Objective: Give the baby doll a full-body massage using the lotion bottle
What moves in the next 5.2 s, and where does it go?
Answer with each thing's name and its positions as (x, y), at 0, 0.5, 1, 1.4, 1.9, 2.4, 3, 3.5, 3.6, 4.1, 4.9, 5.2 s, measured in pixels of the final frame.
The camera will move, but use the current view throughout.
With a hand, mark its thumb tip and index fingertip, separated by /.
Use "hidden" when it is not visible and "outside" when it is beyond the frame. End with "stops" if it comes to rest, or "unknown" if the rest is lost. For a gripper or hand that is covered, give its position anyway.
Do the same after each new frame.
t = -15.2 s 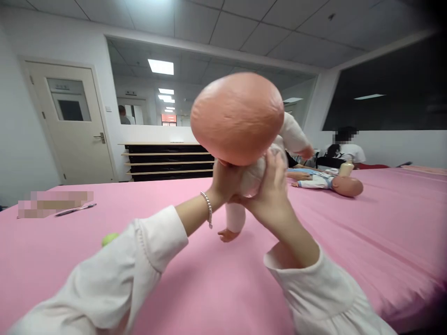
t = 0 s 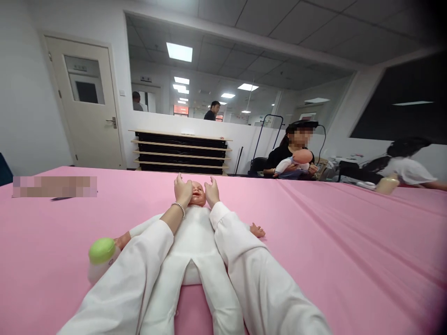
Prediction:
left hand: (188, 180)/(181, 172) (192, 187)/(190, 179) stops
right hand: (207, 183)/(211, 176) (196, 187)/(197, 182) (201, 186)/(197, 182) (199, 185)/(197, 182) (197, 187)/(198, 182) (202, 187)/(197, 183) (197, 186)/(197, 182) (203, 189)/(198, 183) (202, 189)/(198, 183) (197, 186)/(198, 182) (203, 189)/(198, 183) (199, 185)/(198, 182)

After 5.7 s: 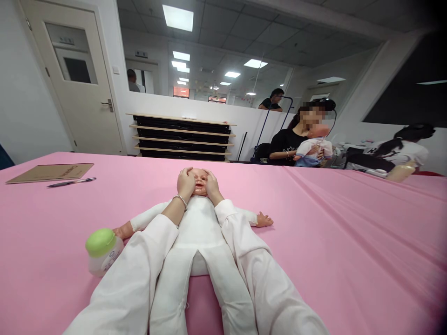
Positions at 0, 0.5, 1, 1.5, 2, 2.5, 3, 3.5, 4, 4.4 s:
left hand: (190, 173)/(193, 168) (189, 175)/(193, 168) (193, 175)/(187, 169) (205, 192)/(188, 173) (200, 188)/(189, 174) (194, 182)/(190, 174) (204, 193)/(190, 173) (196, 186)/(191, 173) (204, 192)/(190, 174) (200, 189)/(190, 174)
right hand: (207, 177)/(202, 170) (206, 178)/(201, 170) (207, 178)/(205, 175) (201, 189)/(207, 177) (203, 187)/(208, 176) (206, 183)/(208, 176) (199, 192)/(208, 175) (205, 185)/(208, 175) (200, 191)/(207, 175) (203, 187)/(207, 175)

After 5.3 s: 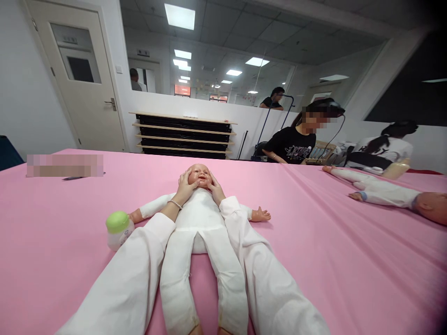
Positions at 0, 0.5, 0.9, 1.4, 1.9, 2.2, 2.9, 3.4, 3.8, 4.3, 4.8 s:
lotion bottle with green cap: (119, 230) (119, 230) (119, 230) (126, 226) (137, 230) (135, 229) (116, 232) stops
left hand: (199, 181)/(192, 169) (192, 176)/(190, 167) (134, 221)/(137, 205) (135, 226)/(132, 205) (132, 235)/(155, 218) (135, 233)/(151, 215) outside/(232, 315) outside/(261, 285) (247, 319)/(244, 237) (201, 229)/(213, 217) (196, 226)/(206, 216)
right hand: (205, 179)/(208, 170) (207, 177)/(212, 171) (160, 191)/(157, 186) (159, 196)/(142, 200) (164, 196)/(135, 203) (164, 196)/(134, 203) (170, 256)/(155, 235) (195, 261)/(188, 231) (208, 237)/(188, 215) (204, 219)/(195, 212) (203, 215)/(199, 197)

